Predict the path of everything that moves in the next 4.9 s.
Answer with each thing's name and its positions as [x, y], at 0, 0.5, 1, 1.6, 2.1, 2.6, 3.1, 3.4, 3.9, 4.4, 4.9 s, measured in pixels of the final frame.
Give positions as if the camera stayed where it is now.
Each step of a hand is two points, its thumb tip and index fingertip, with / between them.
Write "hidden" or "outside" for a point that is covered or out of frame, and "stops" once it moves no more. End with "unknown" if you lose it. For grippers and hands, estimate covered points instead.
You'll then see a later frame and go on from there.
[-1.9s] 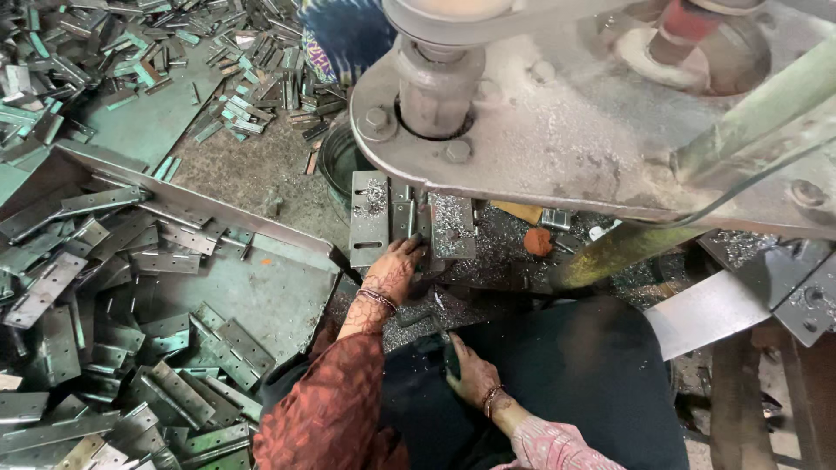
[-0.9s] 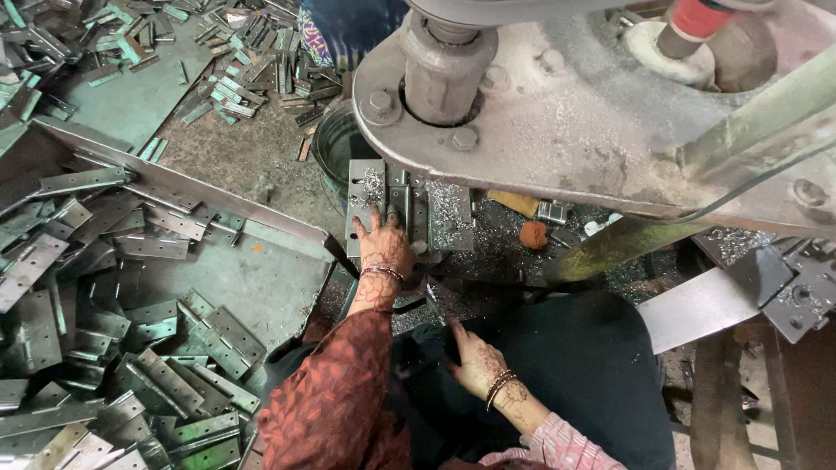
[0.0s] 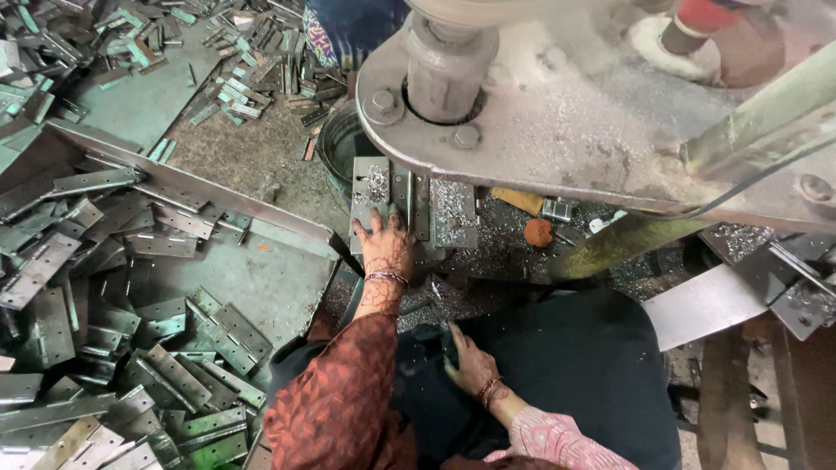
steel butt hinge: [410, 204] [411, 193] [412, 192] [405, 185] [407, 185] [405, 224] [412, 244] [439, 243] [412, 226] [408, 219] [406, 211]
bent metal lever with dark grip: [449, 343] [449, 332] [447, 343] [444, 341] [448, 334] [448, 333] [451, 309] [447, 329] [451, 331] [454, 334] [448, 339]
left hand: [408, 241]/[405, 231] [412, 221]/[408, 219] [414, 235]/[410, 222] [401, 220]/[398, 200] [415, 221]/[400, 202] [401, 270]/[401, 252] [395, 255]/[394, 236] [389, 240]/[393, 219] [420, 283]/[409, 238] [403, 250]/[407, 232] [407, 250]/[408, 229]
right hand: [445, 363]/[453, 321] [451, 359]/[455, 313] [443, 361]/[451, 319] [439, 360]/[448, 319] [450, 364]/[454, 317] [448, 359]/[454, 311] [442, 318]/[456, 290] [454, 265]/[459, 248] [429, 282]/[423, 251] [453, 362]/[459, 304] [444, 362]/[455, 317]

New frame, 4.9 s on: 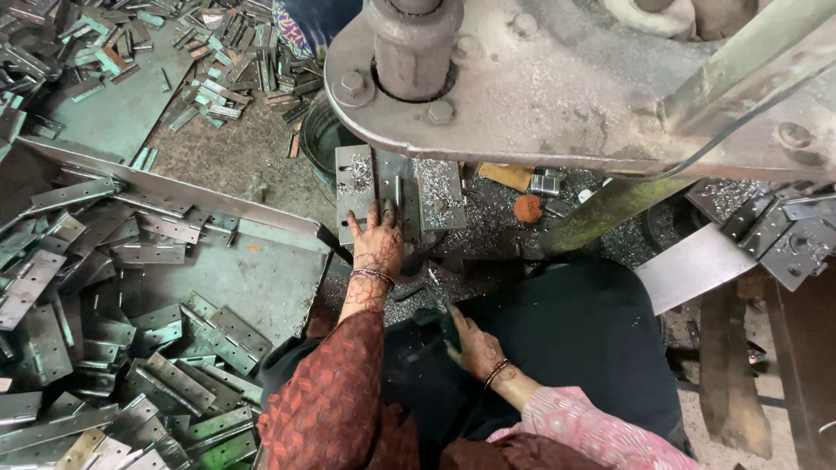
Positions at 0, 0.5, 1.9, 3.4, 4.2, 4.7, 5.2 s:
steel butt hinge: [397, 200] [406, 195] [395, 188] [392, 178] [392, 174] stops
left hand: [401, 239]/[401, 218] [413, 245]/[403, 228] [404, 229]/[392, 209] [393, 210]/[385, 188] [396, 209]/[381, 191] [343, 235]/[331, 207] [272, 344]/[255, 341]

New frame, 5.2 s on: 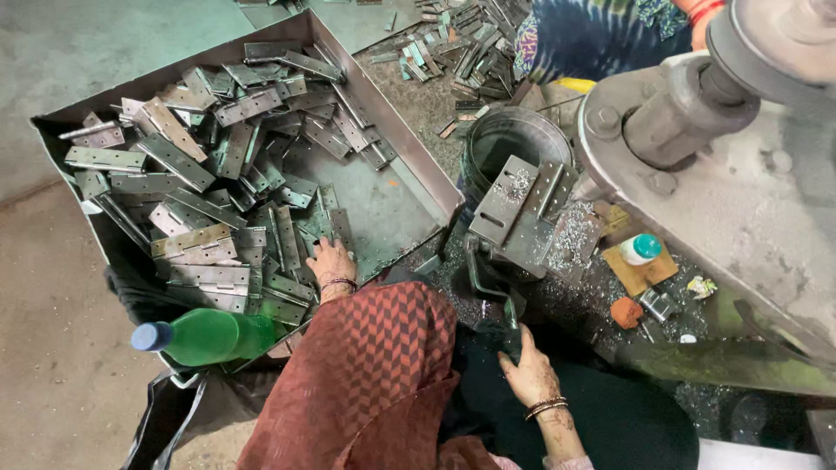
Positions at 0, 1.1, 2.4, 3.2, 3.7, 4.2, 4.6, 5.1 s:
steel butt hinge: [332, 235] [347, 236] [535, 221] [534, 223] [535, 224] [542, 214] [533, 216] [540, 210]
bent metal lever with dark grip: [512, 339] [512, 348] [508, 348] [500, 356] [507, 353] [505, 351] [513, 341] [495, 350]
left hand: [349, 256]/[338, 245] [356, 246]/[333, 236] [503, 269]/[522, 249] [507, 266]/[522, 250] [508, 262]/[510, 248] [518, 246]/[514, 240] stops
right hand: [499, 356]/[523, 322] [494, 359]/[519, 324] [487, 367]/[513, 328] [482, 370]/[507, 335] [486, 365]/[513, 329] [485, 364]/[510, 334] [496, 352]/[519, 318] [480, 358]/[506, 330]

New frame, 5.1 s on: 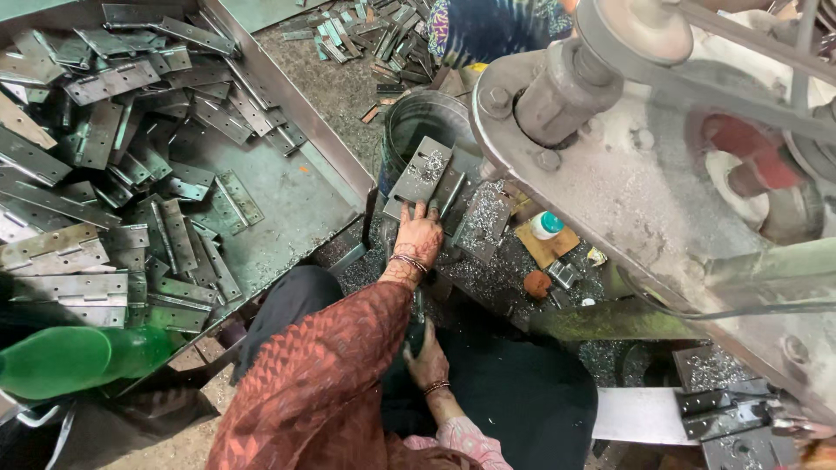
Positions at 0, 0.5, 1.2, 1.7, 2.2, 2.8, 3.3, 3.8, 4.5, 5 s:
steel butt hinge: [452, 196] [459, 187] [460, 176] [463, 176] [436, 223] [440, 235] [483, 239] [433, 221] [442, 211] [446, 210]
bent metal lever with dark grip: [415, 334] [416, 337] [425, 328] [414, 335] [424, 326] [443, 316] [436, 347] [436, 347] [419, 333] [416, 336]
left hand: [435, 234]/[434, 227] [442, 221]/[443, 217] [444, 210]/[443, 204] [446, 212]/[446, 199] [414, 263]/[416, 251] [421, 243]/[422, 225] [431, 227]/[431, 210] [425, 265]/[426, 233] [425, 248]/[423, 237] [426, 252]/[424, 243]
right hand: [406, 345]/[430, 316] [404, 349]/[430, 318] [414, 346]/[436, 311] [402, 349]/[428, 317] [415, 343]/[436, 305] [435, 317]/[447, 300] [502, 262]/[509, 258] [429, 283]/[434, 249] [409, 348]/[432, 309] [402, 349]/[427, 317]

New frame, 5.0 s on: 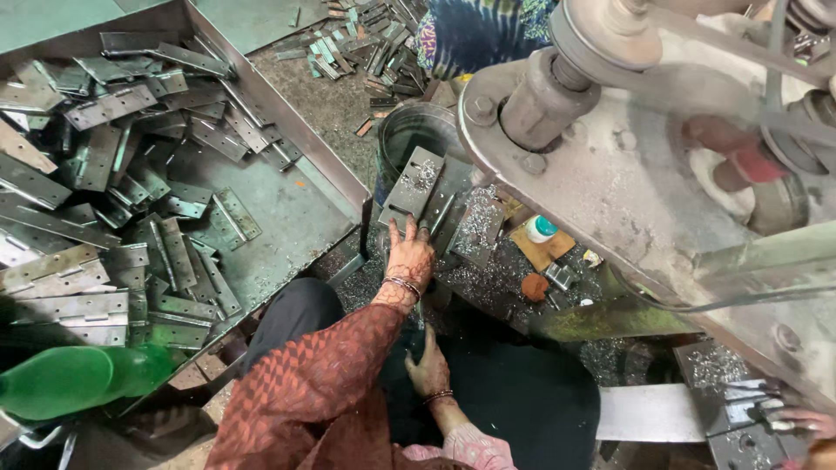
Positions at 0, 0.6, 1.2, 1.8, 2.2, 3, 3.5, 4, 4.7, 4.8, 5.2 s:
steel butt hinge: [441, 217] [442, 203] [438, 205] [445, 197] [449, 194] [447, 187] [459, 184] stops
bent metal lever with dark grip: [415, 342] [413, 343] [420, 335] [420, 338] [408, 347] [406, 345] [431, 332] [447, 347] stops
left hand: [423, 258]/[421, 250] [424, 240]/[422, 235] [430, 244]/[425, 237] [429, 237]/[427, 232] [430, 235]/[430, 231] [430, 220]/[432, 211] [442, 226]/[442, 209] [415, 353]/[424, 323] [392, 337]/[388, 311] [353, 312]/[344, 285] [278, 255]/[268, 229]
right hand: [403, 357]/[426, 323] [402, 357]/[425, 321] [410, 356]/[431, 317] [411, 356]/[433, 320] [397, 356]/[422, 326] [397, 360]/[422, 326] [424, 351]/[443, 313] [484, 382]/[534, 325] [432, 434]/[459, 386] [437, 422]/[464, 377] [471, 370]/[498, 336]

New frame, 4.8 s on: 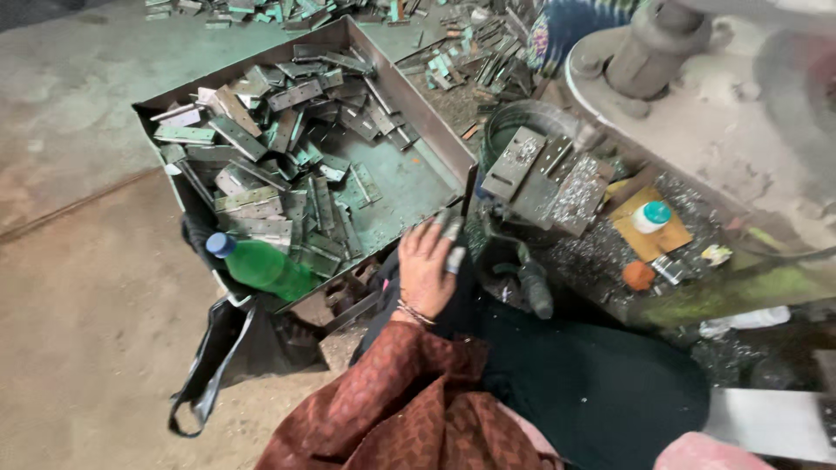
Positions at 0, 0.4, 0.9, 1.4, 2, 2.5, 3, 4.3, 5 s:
steel butt hinge: [359, 185] [359, 185] [342, 187] [404, 211] [472, 167] [532, 192] [538, 183] [544, 177] [548, 174]
bent metal lever with dark grip: [537, 290] [537, 290] [513, 288] [515, 284] [516, 283] [524, 286] [521, 290] [519, 305] [513, 308]
left hand: [459, 252]/[454, 225] [391, 221]/[386, 199] [352, 201]/[341, 192] [393, 229]/[386, 195] [452, 175]/[448, 140] [521, 233]/[523, 215] [519, 221]/[526, 215] [524, 215]/[526, 210] [527, 207]/[527, 208]
right hand: [531, 332]/[560, 294] [564, 303]/[593, 273] [497, 305]/[514, 267] [499, 297]/[511, 267] [498, 301]/[513, 266] [510, 299]/[538, 265] [507, 302]/[536, 270] [509, 323]/[533, 291] [502, 328]/[528, 297]

